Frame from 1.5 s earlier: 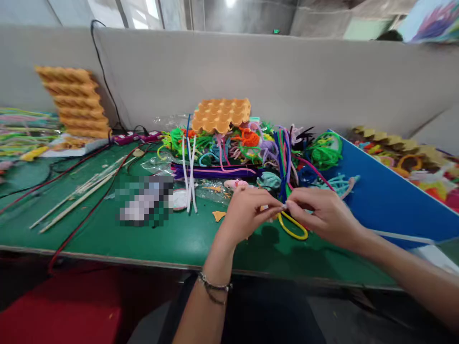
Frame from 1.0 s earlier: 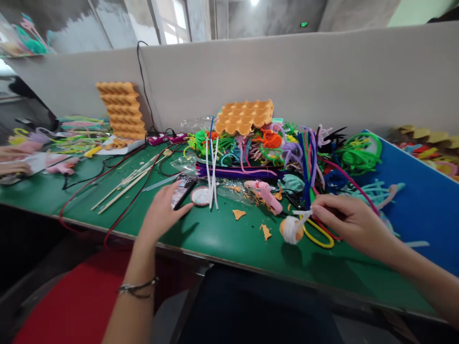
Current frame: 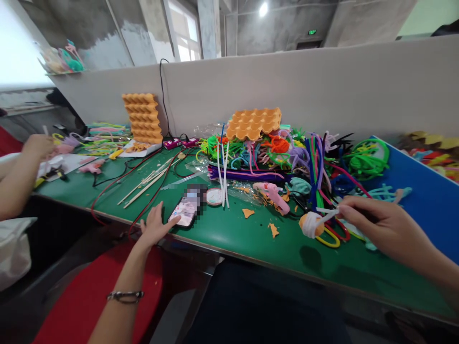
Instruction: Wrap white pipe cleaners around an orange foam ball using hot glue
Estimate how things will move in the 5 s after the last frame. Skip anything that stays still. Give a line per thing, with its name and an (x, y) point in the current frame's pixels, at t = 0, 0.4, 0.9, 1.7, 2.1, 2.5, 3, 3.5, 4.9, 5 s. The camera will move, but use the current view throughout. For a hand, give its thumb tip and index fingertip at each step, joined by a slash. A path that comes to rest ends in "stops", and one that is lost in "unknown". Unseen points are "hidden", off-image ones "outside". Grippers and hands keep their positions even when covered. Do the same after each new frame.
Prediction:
orange foam ball wrapped in white pipe cleaner: (311, 225) (313, 227) (299, 221) (296, 218) (290, 220) stops
left hand: (177, 214)/(162, 203) (179, 214)/(165, 202) (179, 215)/(166, 203) (171, 207)/(167, 200) (170, 211)/(160, 204) (168, 211)/(160, 203) (168, 212)/(161, 203) (186, 217)/(185, 207) (300, 241)/(298, 244) (301, 240)/(297, 244)
right hand: (336, 208)/(342, 226) (335, 208)/(341, 225) (318, 201)/(322, 213) (318, 210)/(315, 216) (311, 227)/(306, 230) (306, 224)/(308, 224) (313, 225)/(311, 232) (312, 234)/(310, 235) (309, 244)/(305, 250) (310, 243)/(308, 252)

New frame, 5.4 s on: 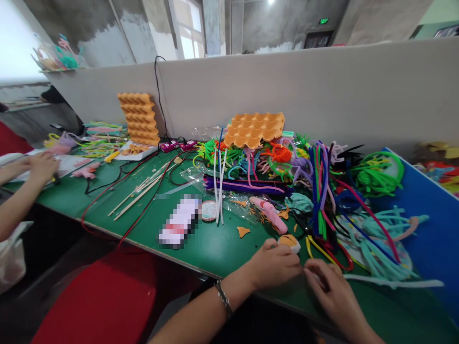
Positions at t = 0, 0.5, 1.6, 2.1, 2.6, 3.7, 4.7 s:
orange foam ball wrapped in white pipe cleaner: (288, 244) (288, 242) (293, 244) (279, 255) (276, 238) (276, 268) hidden
left hand: (297, 270)/(292, 272) (294, 265)/(287, 267) (298, 261)/(288, 261) (297, 245)/(293, 249) (292, 230)/(280, 232) (305, 234)/(292, 250) (280, 226)/(270, 229)
right hand: (306, 270)/(305, 279) (306, 266)/(295, 269) (297, 252)/(297, 267) (305, 243)/(300, 246) (293, 224)/(294, 243) (297, 228)/(297, 238) (288, 220)/(290, 242)

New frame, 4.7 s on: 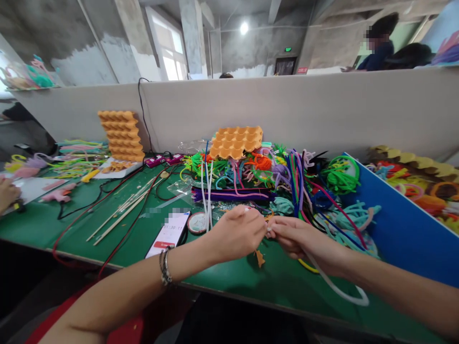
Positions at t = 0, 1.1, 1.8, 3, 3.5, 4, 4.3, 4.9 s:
orange foam ball wrapped in white pipe cleaner: hidden (266, 254) (258, 253) hidden (253, 252) (248, 262) (245, 269) (241, 269)
left hand: (262, 228)/(256, 231) (270, 237)/(264, 245) (259, 240)/(249, 242) (263, 242)/(257, 242) (267, 236)/(262, 247) (258, 240)/(253, 245) (262, 248)/(252, 257) (274, 257)/(261, 267)
right hand: (269, 220)/(272, 241) (270, 235)/(272, 245) (275, 247)/(270, 255) (271, 245)/(277, 259) (275, 234)/(267, 237) (275, 247)/(276, 258) (264, 248)/(274, 266) (276, 247)/(273, 256)

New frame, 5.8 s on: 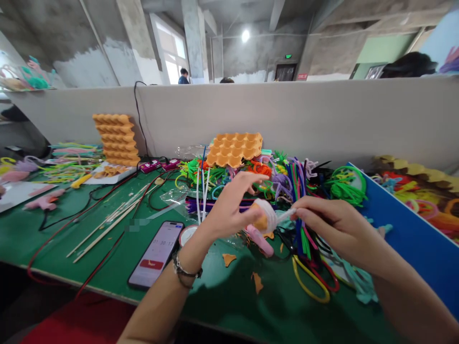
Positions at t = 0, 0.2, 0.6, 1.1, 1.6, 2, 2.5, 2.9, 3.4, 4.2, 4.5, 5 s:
orange foam ball wrapped in white pipe cleaner: (263, 217) (263, 191) (273, 183) (256, 169) (236, 161) (232, 160) (232, 163) (238, 186) (234, 190) (229, 195) (229, 196) (225, 168)
pink hot glue gun: (259, 240) (259, 240) (259, 240) (259, 240) (251, 231) (260, 210) (277, 198) (272, 206) (276, 207) (284, 190) (291, 179) (324, 158)
left hand: (269, 215)/(272, 187) (258, 199)/(268, 187) (273, 182)/(279, 174) (255, 170)/(255, 168) (233, 158)/(236, 161) (229, 157)/(234, 160) (231, 169)/(228, 159) (222, 134)/(236, 131) (228, 152)/(241, 138) (230, 195)/(228, 194) (227, 203)/(231, 190) (233, 170)/(227, 164)
right hand: (292, 210)/(291, 226) (293, 199)/(289, 211) (301, 191)/(297, 198) (309, 186)/(307, 186) (252, 246)/(263, 243) (257, 222)/(262, 226) (273, 204)/(281, 214) (274, 213)/(285, 222) (271, 212)/(280, 225) (283, 193)/(298, 207) (287, 183)/(302, 198) (321, 162)/(315, 178)

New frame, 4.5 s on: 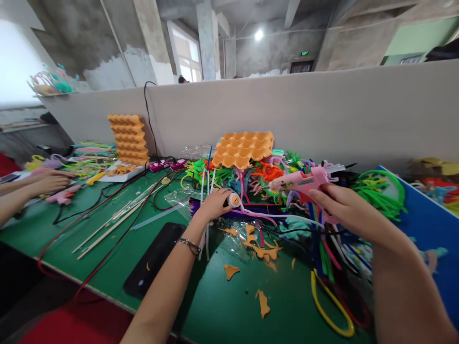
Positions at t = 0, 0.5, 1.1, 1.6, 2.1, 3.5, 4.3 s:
orange foam ball wrapped in white pipe cleaner: (234, 201) (229, 169) (236, 160) (247, 159) (252, 160) (257, 166) (250, 163)
pink hot glue gun: (307, 184) (352, 159) (325, 174) (341, 174) (347, 172) (348, 172) (339, 174)
left hand: (232, 207)/(236, 194) (238, 172)/(232, 165) (226, 154)/(237, 155) (238, 153)/(244, 153) (245, 164)/(252, 152) (256, 182)/(256, 155) (251, 177)/(248, 152)
right hand: (302, 189)/(320, 208) (348, 165)/(339, 184) (295, 189)/(317, 198) (300, 188)/(326, 200) (314, 185)/(331, 202) (325, 189)/(338, 203) (320, 193)/(333, 200)

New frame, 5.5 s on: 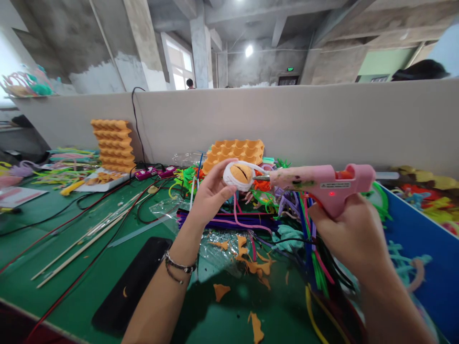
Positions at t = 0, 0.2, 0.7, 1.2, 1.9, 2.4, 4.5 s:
orange foam ball wrapped in white pipe cleaner: (239, 176) (240, 176) (242, 178) (246, 181) (250, 186) (244, 181) (222, 170)
pink hot glue gun: (327, 183) (327, 185) (323, 187) (322, 185) (324, 184) (334, 182) (236, 237)
left hand: (239, 189)/(236, 163) (239, 187)/(238, 163) (245, 189)/(244, 164) (249, 194)/(248, 167) (252, 200)/(253, 175) (246, 194)/(243, 170) (231, 178)/(211, 168)
right hand: (316, 204)/(328, 214) (315, 205)/(326, 214) (312, 206)/(322, 214) (312, 205)/(318, 210) (315, 205)/(324, 214) (317, 200)/(328, 207) unknown

